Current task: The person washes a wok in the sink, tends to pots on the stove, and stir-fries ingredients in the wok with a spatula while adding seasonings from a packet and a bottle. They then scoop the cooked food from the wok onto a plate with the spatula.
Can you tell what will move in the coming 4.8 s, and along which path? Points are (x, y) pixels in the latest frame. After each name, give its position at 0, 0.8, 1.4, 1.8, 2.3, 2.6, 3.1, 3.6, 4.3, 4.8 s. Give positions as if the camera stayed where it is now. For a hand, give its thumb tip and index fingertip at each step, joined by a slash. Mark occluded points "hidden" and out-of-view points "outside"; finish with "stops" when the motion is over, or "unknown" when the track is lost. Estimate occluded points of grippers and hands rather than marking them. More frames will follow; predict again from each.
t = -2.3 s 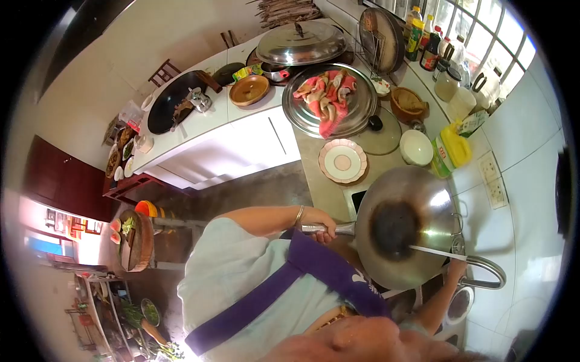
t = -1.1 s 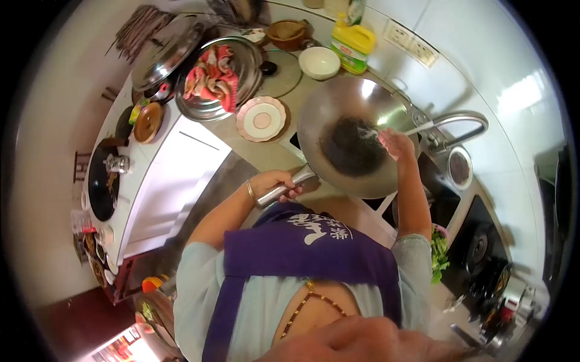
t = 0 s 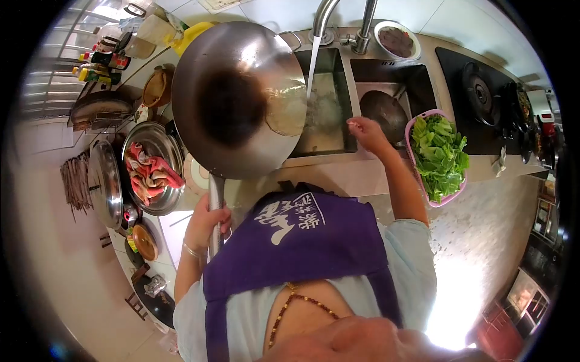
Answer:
steel wok with long handle: (239, 100) (260, 103) (275, 110) (278, 109) (281, 105) (281, 105) (281, 105) (281, 105) hidden hidden
red and tan checked towel: (150, 173) (150, 173) (150, 173) (150, 173) (148, 172) (141, 175) (76, 179) (412, 343) outside outside
left hand: (227, 212)/(222, 205) (249, 212)/(246, 206) (252, 203)/(254, 196) (246, 189)/(249, 192) (154, 187)/(157, 187) (113, 194)/(110, 187) (71, 295)/(54, 284) outside (466, 361)/outside outside
right hand: (351, 126)/(350, 122) (341, 155)/(339, 147) (337, 147)/(332, 138) (317, 144)/(311, 133) (260, 152)/(249, 144) (247, 164)/(234, 155) (242, 267)/(228, 271) (409, 343)/(410, 333) outside outside

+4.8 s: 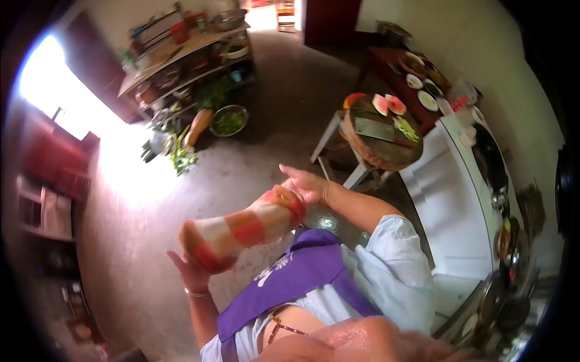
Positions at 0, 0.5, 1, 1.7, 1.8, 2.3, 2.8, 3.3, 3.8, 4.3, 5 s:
red and tan checked towel: (243, 228) (241, 122) (199, 79) (162, 83) (165, 96) (151, 83) (149, 72) (135, 94) (124, 80) (126, 78) hidden
left hand: (168, 249)/(194, 228) (190, 115)/(197, 110) (163, 78)/(161, 79) (137, 95)/(141, 94) (145, 104)/(148, 106) (133, 93)/(132, 87) (127, 76)/(131, 77) (127, 93)/(127, 92) (126, 81)/(124, 82) (137, 69)/(135, 69) (208, 123)/(213, 125)
right hand: (280, 164)/(268, 188) (282, 100)/(278, 97) (225, 50)/(223, 46) (180, 51)/(170, 62) (171, 68)/(170, 74) (163, 68)/(162, 64) (157, 49)/(159, 51) (137, 77)/(139, 80) (183, 95)/(186, 94) (190, 121)/(192, 124) (186, 202)/(186, 206)

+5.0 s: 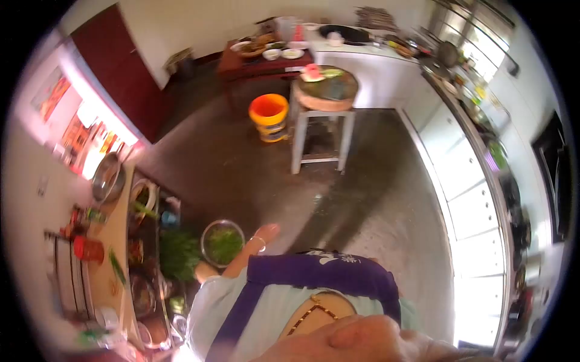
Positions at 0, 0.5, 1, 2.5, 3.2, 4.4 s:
steel wok with long handle: (475, 112) (475, 112) (475, 112) (479, 102) stops
small grey scrubbing cloth: hidden (510, 213) (510, 213) (497, 117) (469, 111) (468, 119)
left hand: (277, 230)/(276, 228) (306, 206)/(302, 207) (393, 137)/(391, 137) (466, 82)/(465, 83) (481, 85)/(480, 84) (480, 85)/(479, 83)
right hand: (364, 268)/(365, 270) (412, 200)/(409, 199) (435, 241)/(432, 244) (499, 121)/(499, 123) (470, 115)/(467, 114) (467, 122)/(466, 120)

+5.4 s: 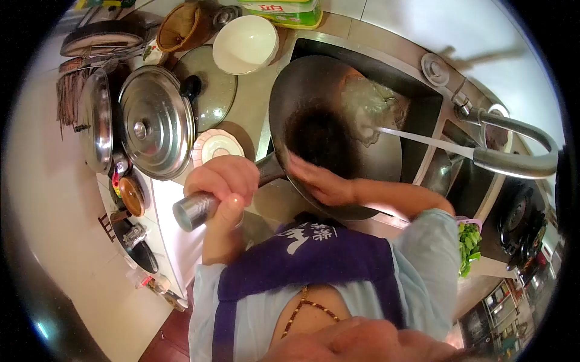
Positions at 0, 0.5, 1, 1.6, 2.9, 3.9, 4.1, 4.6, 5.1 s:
steel wok with long handle: (333, 137) (346, 139) (353, 119) (320, 152) (358, 136) (368, 292) (341, 289) (330, 315) (314, 319)
small grey scrubbing cloth: (292, 160) (296, 92) (315, 64) (286, 154) (349, 122) (316, 230) (353, 149) hidden hidden
steel faucet lever: (461, 101) (461, 101) (461, 101) (461, 101) (461, 101) (461, 101) (461, 101) (465, 97) (469, 116)
left hand: (244, 204)/(226, 198) (247, 201)/(227, 194) (241, 188)/(224, 183) (237, 191)/(220, 188) (245, 186)/(233, 185) unknown
right hand: (312, 180)/(290, 163) (313, 122)/(299, 101) (314, 85)/(314, 68) (303, 186)/(291, 162) (346, 142)/(348, 121) (339, 241)/(321, 224) (368, 172)/(357, 158) (450, 107)/(449, 94) (372, 191)/(373, 173)

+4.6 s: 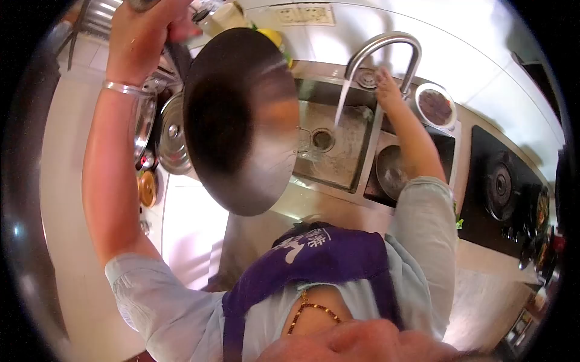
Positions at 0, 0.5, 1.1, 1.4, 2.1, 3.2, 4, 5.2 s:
steel wok with long handle: (241, 121) (238, 160) (277, 156) (291, 142) (313, 130) (319, 133) stops
left hand: outside (175, 4)/(161, 26) (117, 123)/(118, 134) (159, 156)/(162, 165) (229, 177)/(231, 173) (464, 310)/(465, 307) (530, 288)/(529, 287) (543, 241)/(541, 239)
right hand: (379, 95)/(380, 89) (323, 159)/(325, 150) (353, 187)/(349, 188) (367, 160)/(366, 162) (366, 144)/(371, 139) (428, 316)/(430, 311) (458, 318)/(458, 317) (537, 273)/(536, 273)

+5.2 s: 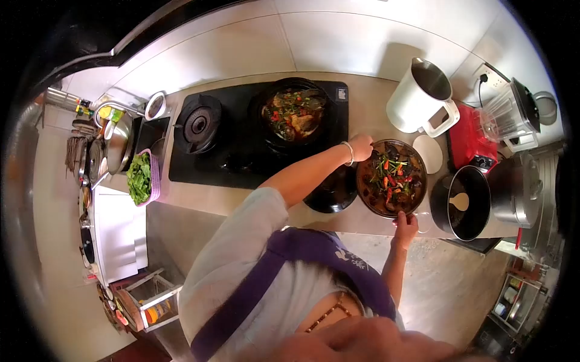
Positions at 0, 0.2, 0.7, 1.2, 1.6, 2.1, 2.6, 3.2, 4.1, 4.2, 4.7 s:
brown clay pot of stew with red chilies: (391, 178) (380, 183) (236, 194) (182, 139) (188, 121) stops
left hand: (370, 149)/(368, 150) (348, 155)/(347, 154) (201, 185)/(207, 183) (159, 147)/(164, 146) (166, 129)/(170, 129) (167, 127)/(171, 128) (161, 144)/(166, 144) (166, 231)/(169, 229) (167, 246)/(170, 244) stops
right hand: (402, 211)/(402, 211) (398, 218)/(400, 217) (269, 214)/(273, 218) (205, 137)/(209, 138) (206, 117)/(210, 117) (208, 117)/(212, 118) (213, 147)/(223, 146) (219, 165)/(227, 157) (222, 166)/(226, 152) stops

